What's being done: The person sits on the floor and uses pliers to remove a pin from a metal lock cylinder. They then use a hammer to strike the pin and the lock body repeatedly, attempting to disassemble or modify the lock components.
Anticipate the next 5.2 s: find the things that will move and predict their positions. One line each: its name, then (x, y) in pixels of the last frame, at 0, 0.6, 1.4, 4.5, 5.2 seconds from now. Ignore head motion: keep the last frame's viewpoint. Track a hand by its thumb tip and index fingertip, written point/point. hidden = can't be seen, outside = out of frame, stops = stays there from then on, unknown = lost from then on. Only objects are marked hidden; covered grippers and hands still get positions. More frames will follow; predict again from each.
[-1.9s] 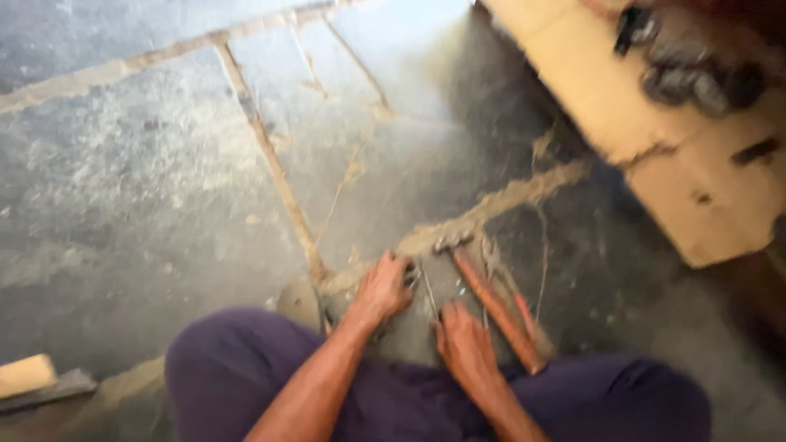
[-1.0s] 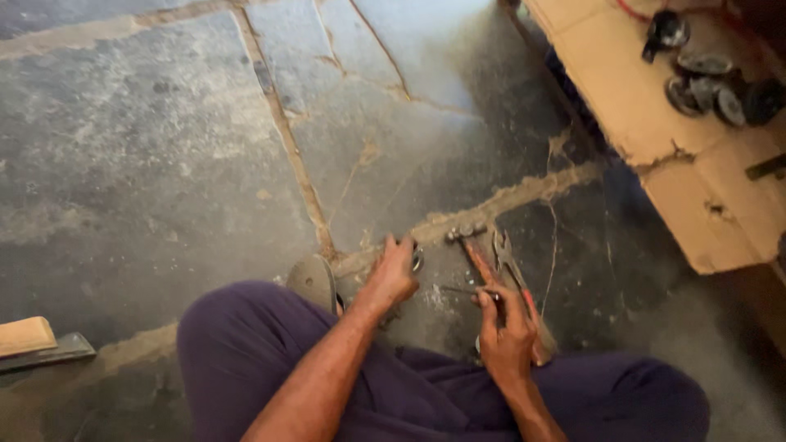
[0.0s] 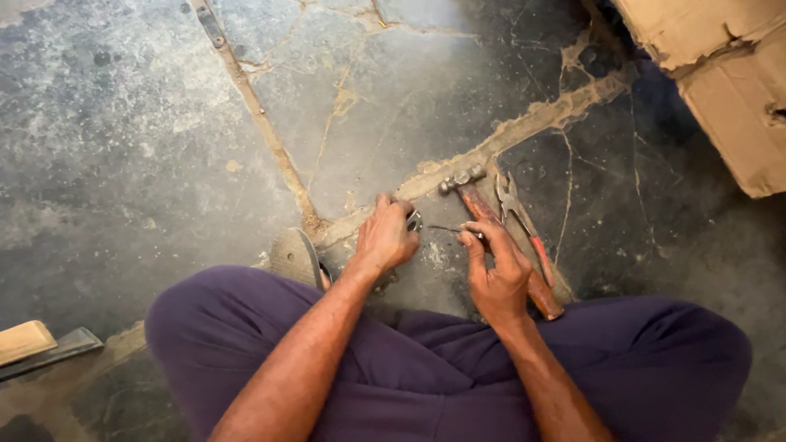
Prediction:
thin metal pin punch: (453, 230) (445, 231) (443, 217) hidden (508, 238)
left hand: (408, 235)/(410, 213) (408, 237)/(406, 217) (450, 227)/(451, 209) (470, 232)/(462, 209) (422, 249)/(423, 197)

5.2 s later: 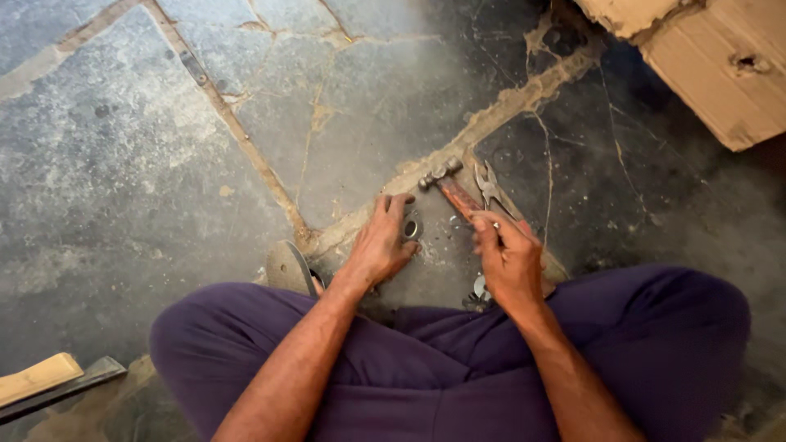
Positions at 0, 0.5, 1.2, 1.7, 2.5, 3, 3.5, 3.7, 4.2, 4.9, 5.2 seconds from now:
ball-peen hammer with wooden handle: (469, 211) (469, 211) (469, 211) (469, 211) (469, 211) (469, 211) (464, 217) (460, 219) (416, 259) (451, 244) (438, 249)
thin metal pin punch: (494, 226) (467, 247) (399, 201) (413, 205) (420, 205) (420, 205) (424, 206) (427, 205) stops
left hand: (415, 248)/(410, 197) (441, 241)/(451, 219) (418, 219)/(407, 213) (428, 221)/(419, 212) (433, 221)/(424, 213) (430, 220)/(422, 213) (433, 220)/(425, 213) (434, 219)/(426, 215) (438, 222)/(430, 216) (435, 215)/(426, 211) (436, 216)/(424, 214)
right hand: (481, 222)/(476, 215) (449, 246)/(454, 229) (477, 233)/(498, 204) (475, 236)/(500, 203) (475, 239)/(500, 205) (474, 240)/(497, 203) (476, 240)/(496, 203) (476, 232)/(492, 201) (487, 279)/(499, 222) (509, 275)/(528, 221) (500, 279)/(518, 226)

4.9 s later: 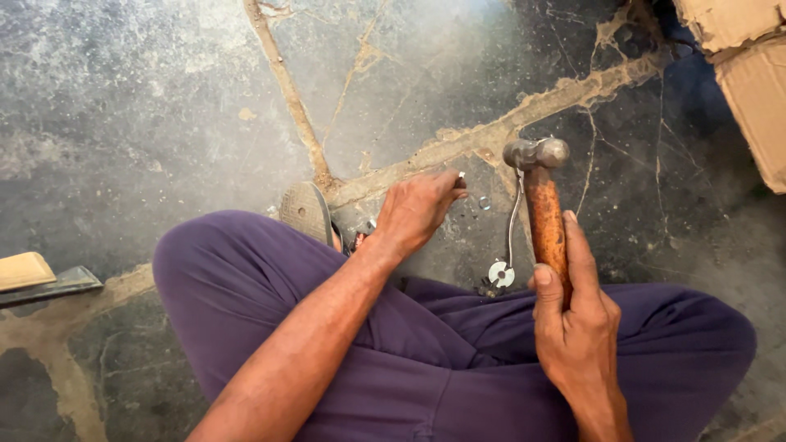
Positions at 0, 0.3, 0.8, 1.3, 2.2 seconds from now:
ball-peen hammer with wooden handle: (545, 221) (533, 224) (527, 224) (508, 237) (647, 260)
left hand: (465, 191)/(455, 185) (465, 192)/(452, 187) (467, 195)/(453, 190) (447, 201)/(456, 191) (466, 196)/(457, 191)
right hand: (541, 266)/(572, 217) (532, 268)/(561, 219) (528, 269)/(555, 220) (516, 280)/(534, 233) (586, 286)/(627, 239)

